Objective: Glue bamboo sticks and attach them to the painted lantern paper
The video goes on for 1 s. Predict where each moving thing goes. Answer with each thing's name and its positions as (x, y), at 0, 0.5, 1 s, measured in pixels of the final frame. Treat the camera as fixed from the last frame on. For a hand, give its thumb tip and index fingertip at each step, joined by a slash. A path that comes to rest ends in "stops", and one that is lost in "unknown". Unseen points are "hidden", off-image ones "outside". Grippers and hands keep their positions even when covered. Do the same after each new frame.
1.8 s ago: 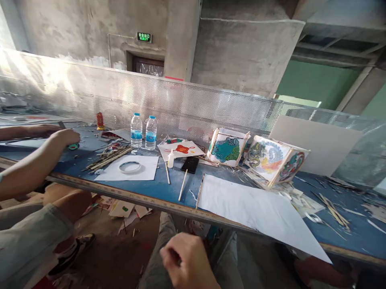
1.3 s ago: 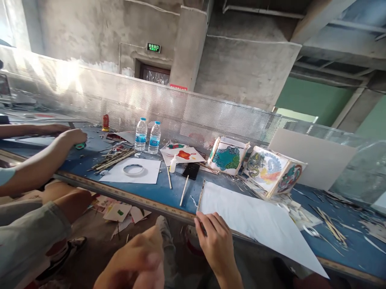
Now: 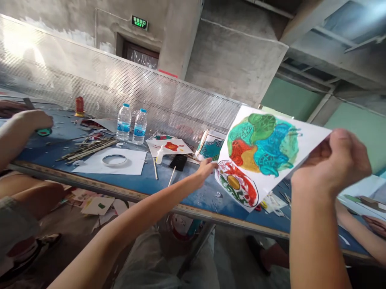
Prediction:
painted lantern paper with two round designs: (256, 157) (288, 118) (269, 145)
left hand: (217, 161)/(215, 160) (226, 176)/(225, 175) (202, 166)/(200, 158)

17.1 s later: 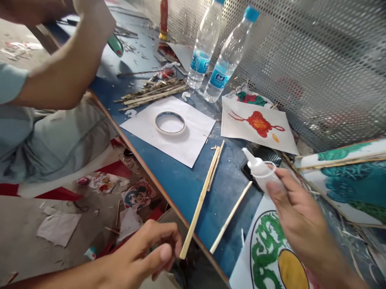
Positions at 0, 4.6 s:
small white glue bottle: (263, 173) (243, 158)
long flat bamboo stick: (200, 202) outside
left hand: (179, 248)/(174, 263) (322, 233)/(383, 261)
right hand: (265, 182)/(259, 166) outside

